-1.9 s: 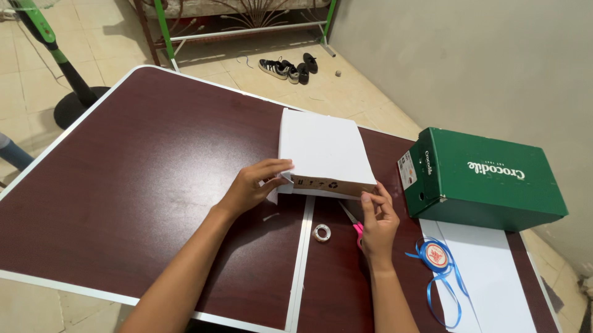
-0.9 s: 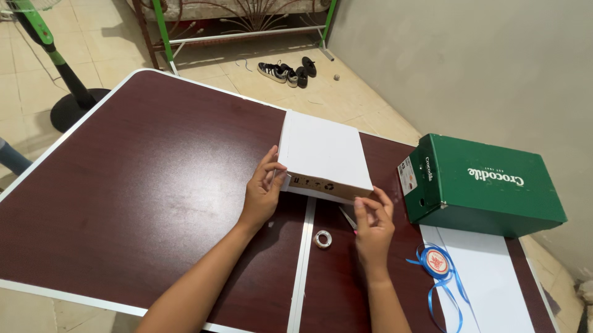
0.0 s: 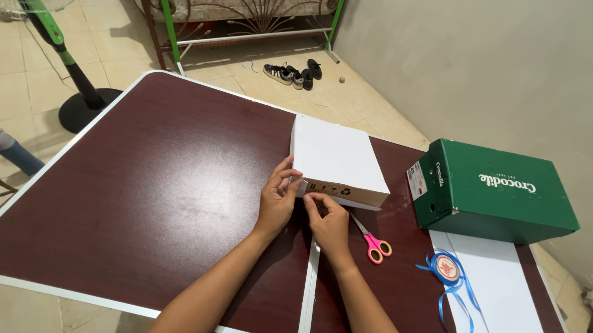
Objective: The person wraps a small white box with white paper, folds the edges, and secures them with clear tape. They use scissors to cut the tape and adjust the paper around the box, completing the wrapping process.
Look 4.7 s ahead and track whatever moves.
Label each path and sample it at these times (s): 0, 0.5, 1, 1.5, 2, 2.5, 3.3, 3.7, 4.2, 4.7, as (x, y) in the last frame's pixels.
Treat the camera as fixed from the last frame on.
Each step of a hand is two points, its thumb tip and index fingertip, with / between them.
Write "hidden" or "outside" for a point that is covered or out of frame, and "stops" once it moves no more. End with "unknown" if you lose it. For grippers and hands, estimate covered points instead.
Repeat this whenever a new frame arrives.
left hand: (300, 180)/(302, 175) (299, 181)/(302, 176) (302, 181)/(304, 177) (303, 183)/(305, 178) (302, 183)/(304, 177) (301, 183)/(303, 178) (302, 184)/(305, 179) (302, 183)/(306, 180) (302, 188)/(302, 169) (288, 193)/(290, 165)
right hand: (306, 197)/(306, 198) (305, 197)/(306, 195) (306, 195)/(307, 195) (307, 194)/(308, 196) (307, 193)/(309, 196) (310, 196)/(317, 201) (310, 193)/(319, 204) (311, 195)/(318, 204) (314, 199)/(320, 204) (323, 198)/(332, 198)

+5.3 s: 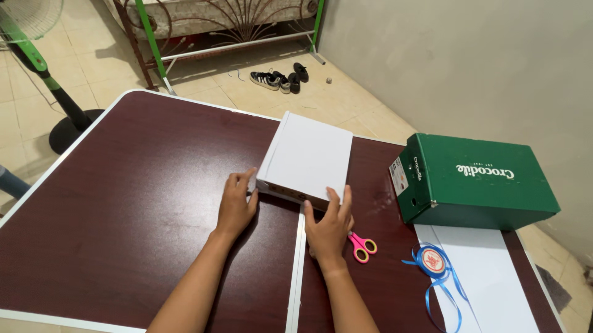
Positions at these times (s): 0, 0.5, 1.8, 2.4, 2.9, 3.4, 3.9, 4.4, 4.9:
small cardboard box covered in white paper: (308, 160) (291, 156) (286, 151) (282, 155) (277, 157) (290, 157) (292, 165) stops
left hand: (257, 190)/(255, 169) (255, 197)/(262, 173) (236, 183)/(236, 167) (239, 184)/(234, 165) (235, 184)/(225, 164) (250, 189)/(246, 175) (262, 198)/(260, 175) (280, 211)/(276, 184) (304, 215)/(298, 185)
right hand: (307, 204)/(330, 187) (288, 222)/(288, 198) (328, 197)/(348, 182) (315, 205)/(331, 182) (319, 203)/(322, 192) (319, 204)/(339, 179) (319, 208)/(339, 180) (320, 215)/(338, 187) (343, 228)/(360, 201)

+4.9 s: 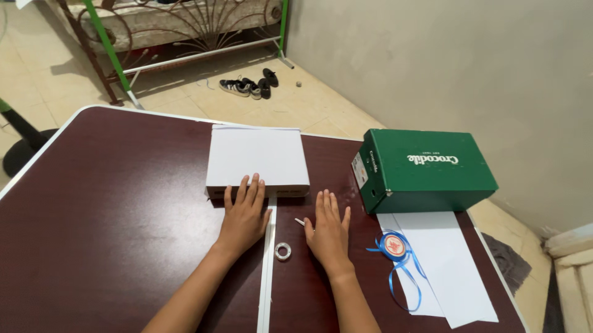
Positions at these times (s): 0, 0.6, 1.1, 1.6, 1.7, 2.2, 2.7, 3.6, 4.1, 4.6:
strip of white paper: (442, 265) (442, 265) (442, 265) (442, 265) (442, 265) (434, 252) (444, 258) (401, 224) (361, 207) (305, 196)
left hand: (269, 211)/(261, 182) (333, 231)/(328, 199) (376, 255)/(376, 222) (409, 267)/(417, 238) (415, 270)/(424, 241) (423, 277)/(435, 249) (418, 275)/(436, 248) (384, 226)/(397, 215) (333, 214)/(343, 197) (262, 212)/(269, 198)
right hand: (307, 220)/(322, 193) (343, 235)/(361, 212) (377, 257)/(394, 237) (421, 272)/(433, 256) (430, 277)/(440, 262) (437, 285)/(441, 284) (459, 285)/(459, 287) (418, 261)/(419, 258) (365, 244)/(372, 238) (308, 239)/(303, 220)

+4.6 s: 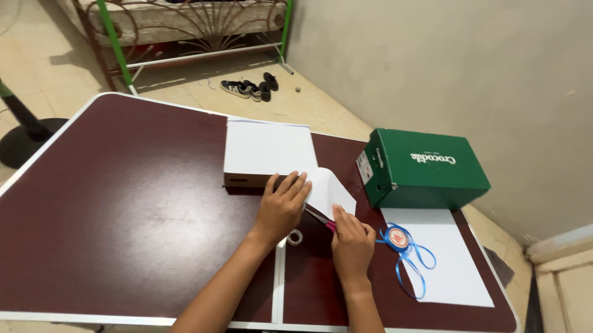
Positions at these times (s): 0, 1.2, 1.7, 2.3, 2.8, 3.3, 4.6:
small cardboard box covered in white paper: (270, 152) (270, 152) (270, 152) (270, 152) (270, 152) (270, 152) (292, 148)
strip of white paper: (325, 191) (293, 204) (289, 200) (290, 203) (286, 201) (288, 200) (285, 207)
left hand: (300, 195)/(308, 183) (259, 216)/(263, 212) (253, 210)/(253, 208) (261, 218)/(272, 193) (271, 216)/(279, 192) (279, 215)/(284, 188) (266, 191)/(241, 154)
right hand: (339, 225)/(336, 207) (324, 223)/(322, 212) (322, 222)/(319, 210) (322, 223)/(322, 204) (318, 221)/(306, 202) (314, 215)/(312, 199) (322, 193)/(343, 170)

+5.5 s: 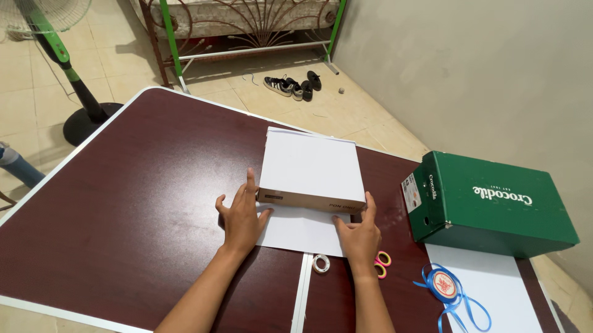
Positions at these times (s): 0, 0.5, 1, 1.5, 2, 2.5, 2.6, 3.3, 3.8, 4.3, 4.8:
strip of white paper: (298, 229) (298, 229) (297, 230) (290, 230) (299, 232) (311, 238) (312, 238) (305, 231) stops
left hand: (271, 210)/(248, 172) (273, 209)/(249, 173) (271, 211)/(245, 173) (268, 212)/(234, 166) (272, 217)/(257, 182) (283, 227)/(276, 197) (289, 230)/(277, 198) (277, 218)/(262, 183) (280, 224)/(256, 176) (280, 223)/(255, 176) (275, 257)/(264, 180)
right hand: (335, 217)/(370, 191) (339, 217)/(379, 192) (336, 221)/(366, 192) (332, 220)/(356, 194) (343, 223)/(357, 194) (356, 223)/(372, 193) (357, 224)/(372, 195) (343, 223)/(372, 197) (342, 225)/(379, 194) (344, 224)/(381, 196) (342, 253)/(356, 221)

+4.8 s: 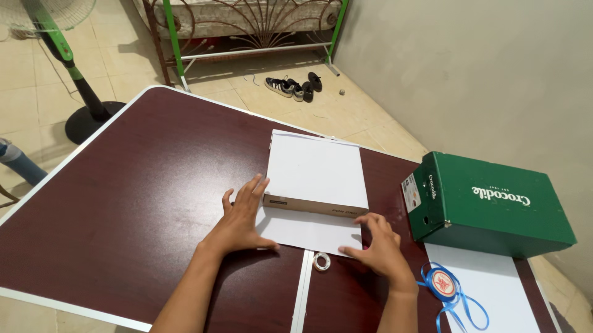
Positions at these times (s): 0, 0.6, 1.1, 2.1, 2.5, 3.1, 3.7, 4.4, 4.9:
strip of white paper: (305, 229) (306, 231) (307, 226) (310, 202) stops
left hand: (275, 255)/(265, 179) (285, 252)/(280, 208) (284, 261)/(281, 213) (269, 195)/(264, 177) (268, 193)/(262, 177) (268, 192)/(258, 172) (265, 191)/(242, 167) (265, 190)/(249, 173) (266, 192)/(258, 183)
right hand: (341, 252)/(355, 220) (341, 254)/(343, 251) (345, 237)/(346, 234) (348, 210)/(355, 199) (354, 207)/(357, 201) (356, 205)/(361, 199) (354, 204)/(361, 205) (353, 203)/(373, 200) (357, 202)/(377, 199)

